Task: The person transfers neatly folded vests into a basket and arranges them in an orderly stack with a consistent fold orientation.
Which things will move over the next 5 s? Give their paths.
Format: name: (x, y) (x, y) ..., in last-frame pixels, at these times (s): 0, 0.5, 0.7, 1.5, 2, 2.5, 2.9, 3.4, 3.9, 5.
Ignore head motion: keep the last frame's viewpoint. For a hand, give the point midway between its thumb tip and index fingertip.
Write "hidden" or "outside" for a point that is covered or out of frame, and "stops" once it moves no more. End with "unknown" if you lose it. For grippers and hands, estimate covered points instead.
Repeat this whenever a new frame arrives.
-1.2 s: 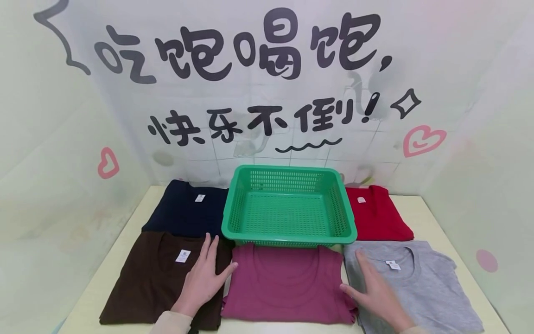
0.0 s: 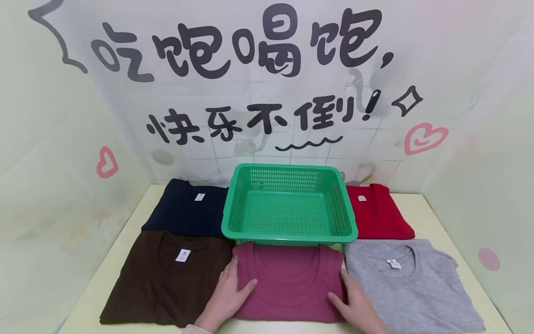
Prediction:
right hand: (327, 280) (324, 281) (325, 281) (329, 277) (324, 280) (320, 281) (317, 281) (316, 278) (316, 277) (321, 279)

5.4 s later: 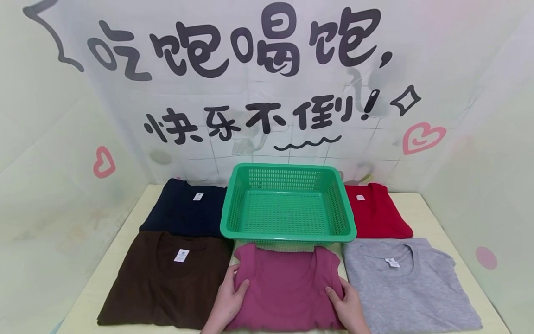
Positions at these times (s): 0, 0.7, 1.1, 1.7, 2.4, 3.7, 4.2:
folded magenta vest: (287, 289) (287, 293) (288, 293) (290, 291) (292, 281) (292, 250) (291, 242)
left hand: (239, 271) (238, 275) (237, 275) (235, 271) (236, 260) (237, 234) (238, 227)
right hand: (321, 280) (324, 283) (326, 284) (328, 281) (334, 270) (329, 241) (328, 234)

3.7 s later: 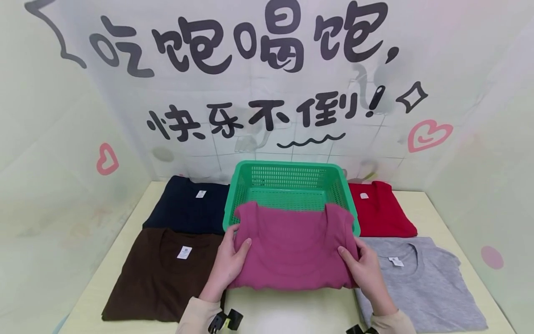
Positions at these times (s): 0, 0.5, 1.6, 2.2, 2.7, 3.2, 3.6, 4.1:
folded magenta vest: (295, 249) (294, 240) (295, 223) (294, 214) (294, 206) (292, 200) stops
left hand: (239, 232) (240, 225) (242, 208) (243, 198) (244, 191) (244, 185) (248, 182) (248, 180)
right hand: (333, 240) (331, 233) (330, 217) (328, 207) (325, 200) (324, 194) (322, 191) (318, 191)

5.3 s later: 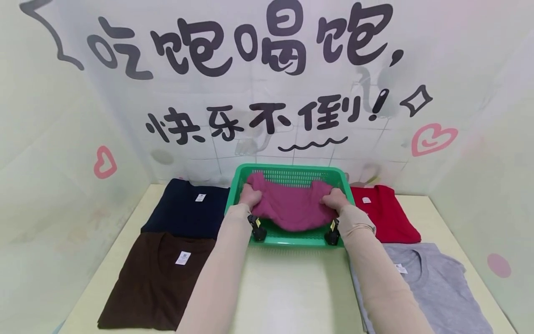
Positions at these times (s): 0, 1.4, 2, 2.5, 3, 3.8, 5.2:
left hand: (249, 189) (251, 197) (252, 198) (253, 198) (253, 197) (261, 191) (300, 237)
right hand: (315, 198) (312, 206) (313, 206) (314, 205) (313, 205) (315, 199) (374, 261)

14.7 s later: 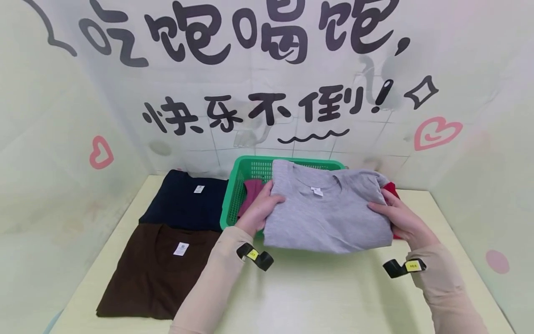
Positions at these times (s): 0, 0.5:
folded gray vest: (328, 208) (315, 201)
left hand: (275, 187) (266, 179)
right hand: (359, 197) (344, 189)

